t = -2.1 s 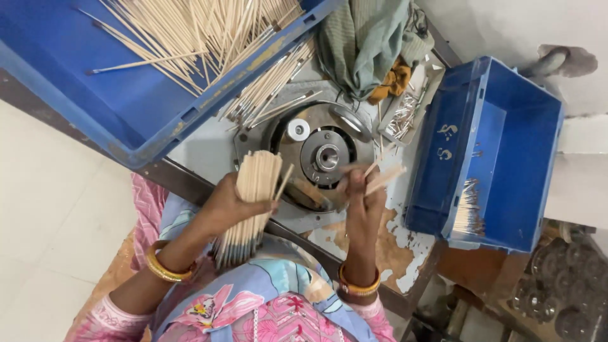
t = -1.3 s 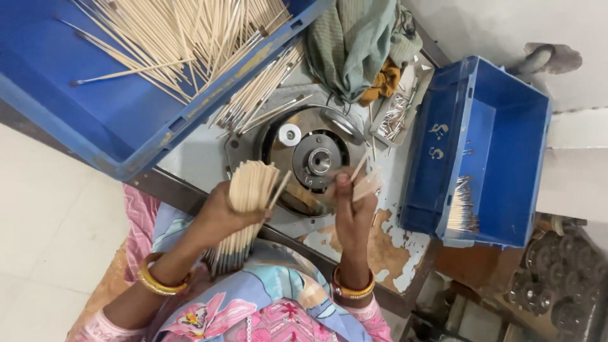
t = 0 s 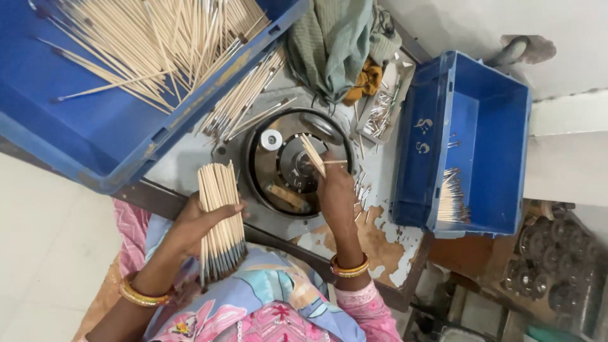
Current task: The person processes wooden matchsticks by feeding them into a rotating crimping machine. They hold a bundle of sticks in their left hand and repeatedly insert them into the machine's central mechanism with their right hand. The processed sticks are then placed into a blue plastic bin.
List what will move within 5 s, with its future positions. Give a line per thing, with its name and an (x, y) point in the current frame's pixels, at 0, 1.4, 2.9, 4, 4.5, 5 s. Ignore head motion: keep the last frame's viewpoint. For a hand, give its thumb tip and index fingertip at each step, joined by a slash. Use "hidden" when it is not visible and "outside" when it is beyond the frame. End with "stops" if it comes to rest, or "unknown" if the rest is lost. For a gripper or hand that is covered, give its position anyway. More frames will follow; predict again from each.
large bundle of wooden-handled paintbrushes: (220, 220) (231, 210) (233, 198) (219, 182) (239, 169) (229, 184)
smaller bundle of wooden-handled paintbrushes: (318, 163) (322, 162) (347, 165) (312, 163) (331, 155) (310, 173)
left hand: (238, 207)/(238, 198) (250, 198)/(246, 188) (258, 203)/(251, 190) (253, 191)/(250, 173) (255, 190)/(249, 172) (243, 201)/(242, 181)
right hand: (319, 170)/(325, 154) (327, 176)/(331, 174) (347, 169)/(346, 165) (314, 172)/(316, 157) (332, 167)/(336, 158) (301, 191)/(296, 178)

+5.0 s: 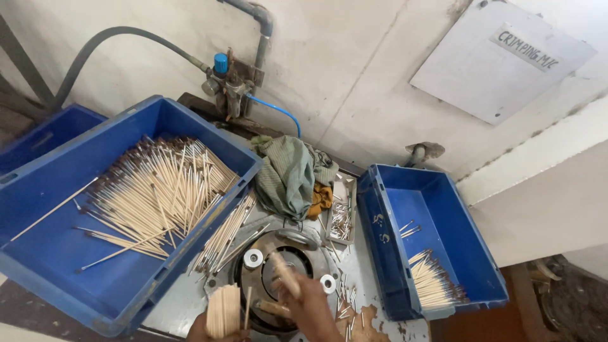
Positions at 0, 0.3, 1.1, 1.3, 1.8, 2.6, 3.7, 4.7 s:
large bundle of wooden-handled paintbrushes: (223, 314) (226, 306) (225, 316) (211, 331) (223, 322) (216, 336) outside (233, 330)
smaller bundle of wooden-handled paintbrushes: (288, 277) (292, 265) (292, 263) (286, 269) (319, 270) (285, 271) (303, 272) (288, 300)
left hand: (237, 328)/(235, 308) (243, 314)/(237, 300) (238, 315)/(234, 302) (224, 329)/(217, 316) (246, 322)/(241, 303) (231, 325)/(226, 319) (239, 333)/(232, 318) (254, 328)/(251, 312)
right hand: (283, 295)/(277, 285) (302, 273)/(305, 267) (304, 275)/(303, 261) (291, 279)/(292, 270) (300, 283)/(301, 280) (292, 277)/(291, 263) (285, 284)/(282, 273) (284, 308)/(284, 299)

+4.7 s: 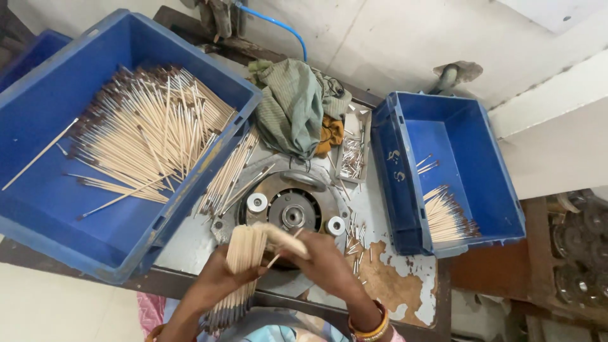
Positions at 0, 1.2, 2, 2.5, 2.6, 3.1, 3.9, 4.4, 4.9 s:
large bundle of wooden-handled paintbrushes: (239, 271) (224, 278) (228, 279) (232, 266) (232, 272) (243, 263) (221, 277) (232, 261) (233, 275)
smaller bundle of wooden-handled paintbrushes: (293, 245) (292, 213) (293, 216) (305, 209) (296, 216) (281, 253) (292, 216) (331, 216) (304, 222)
left hand: (260, 269)/(257, 254) (235, 267)/(228, 260) (239, 271)/(233, 262) (252, 264)/(248, 257) (245, 264)/(241, 258) (259, 271)/(255, 248) (233, 267)/(228, 259) (255, 260)/(250, 252) (248, 267)/(240, 256)
right hand: (288, 253)/(288, 244) (300, 219)/(298, 206) (299, 221)/(298, 210) (315, 218)/(314, 210) (307, 222)/(305, 209) (281, 260)/(279, 250) (300, 221)/(299, 206) (312, 225)/(310, 213) (291, 232)/(290, 220)

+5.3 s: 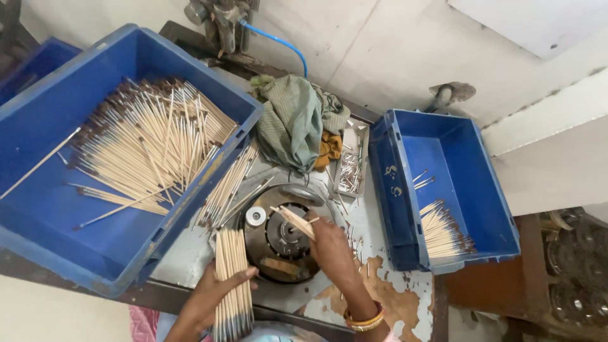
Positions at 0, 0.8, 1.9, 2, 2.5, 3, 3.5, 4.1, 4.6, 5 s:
large bundle of wooden-handled paintbrushes: (233, 283) (233, 286) (229, 298) (233, 296) (231, 287) (242, 276) (234, 293) (235, 287) (241, 278) (232, 295)
smaller bundle of wooden-handled paintbrushes: (301, 225) (298, 228) (297, 228) (308, 236) (301, 229) (290, 263) (298, 229) (300, 228) (301, 258) (293, 225)
left hand: (249, 271)/(246, 265) (246, 271)/(244, 264) (241, 286)/(237, 275) (248, 287)/(245, 276) (249, 277)/(248, 271) (263, 279)/(261, 260) (247, 283)/(247, 273) (254, 277)/(252, 268) (265, 277)/(261, 261) (243, 285)/(245, 276)
right hand: (313, 237)/(312, 227) (316, 237)/(314, 228) (302, 237)/(301, 225) (297, 242)/(297, 230) (309, 236)/(310, 215) (293, 270)/(288, 258) (301, 237)/(301, 225) (307, 239)/(309, 216) (289, 263)/(294, 253) (300, 235)/(302, 220)

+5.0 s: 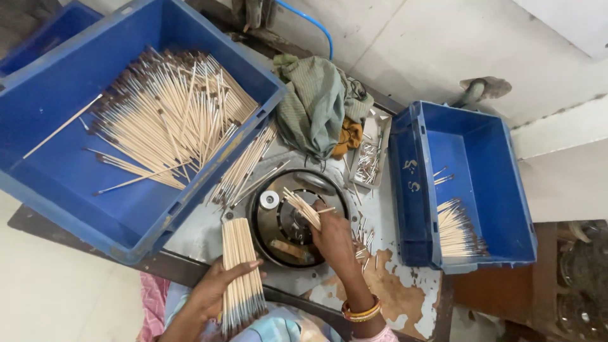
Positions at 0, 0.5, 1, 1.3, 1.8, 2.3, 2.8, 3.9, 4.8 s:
large bundle of wooden-handled paintbrushes: (241, 274) (247, 254) (245, 270) (244, 257) (243, 268) (242, 269) (254, 267) (256, 294) (110, 166)
smaller bundle of wooden-handled paintbrushes: (307, 211) (358, 223) (317, 223) (357, 228) (318, 217) (312, 217) (326, 238) (315, 261) (308, 286)
left hand: (253, 265)/(255, 257) (270, 256)/(265, 244) (261, 267)/(261, 255) (267, 259)/(261, 244) (260, 265)/(257, 253) (260, 256)/(257, 251) (270, 262)/(269, 255) (275, 290)/(272, 273) (136, 165)/(138, 156)
right hand: (313, 222)/(316, 207) (327, 230)/(328, 217) (307, 231)/(307, 214) (329, 233)/(327, 222) (308, 225)/(310, 213) (324, 228)/(324, 210) (310, 236)/(309, 237) (307, 250)/(307, 239) (293, 299)/(295, 288)

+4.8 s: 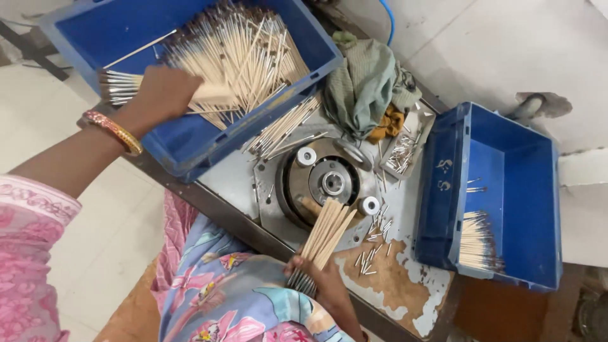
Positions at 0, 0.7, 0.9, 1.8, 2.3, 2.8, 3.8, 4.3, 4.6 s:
smaller bundle of wooden-handled paintbrushes: (321, 245) (330, 218) (302, 239) (311, 238) (306, 242) (306, 245) (315, 238) (320, 231) (320, 229)
left hand: (191, 97)/(194, 89) (320, 233)/(330, 206) (318, 244)/(321, 236) (307, 253)/(313, 242) (300, 259)/(306, 244) (301, 259)/(307, 249) (302, 248)/(305, 238) stops
right hand: (305, 252)/(308, 244) (342, 233)/(341, 203) (308, 204)/(301, 195) (315, 239)/(322, 223) (310, 244)/(316, 231) (313, 246)/(321, 231) (350, 229)/(345, 225) (340, 218)/(341, 214) (340, 220)/(340, 214)

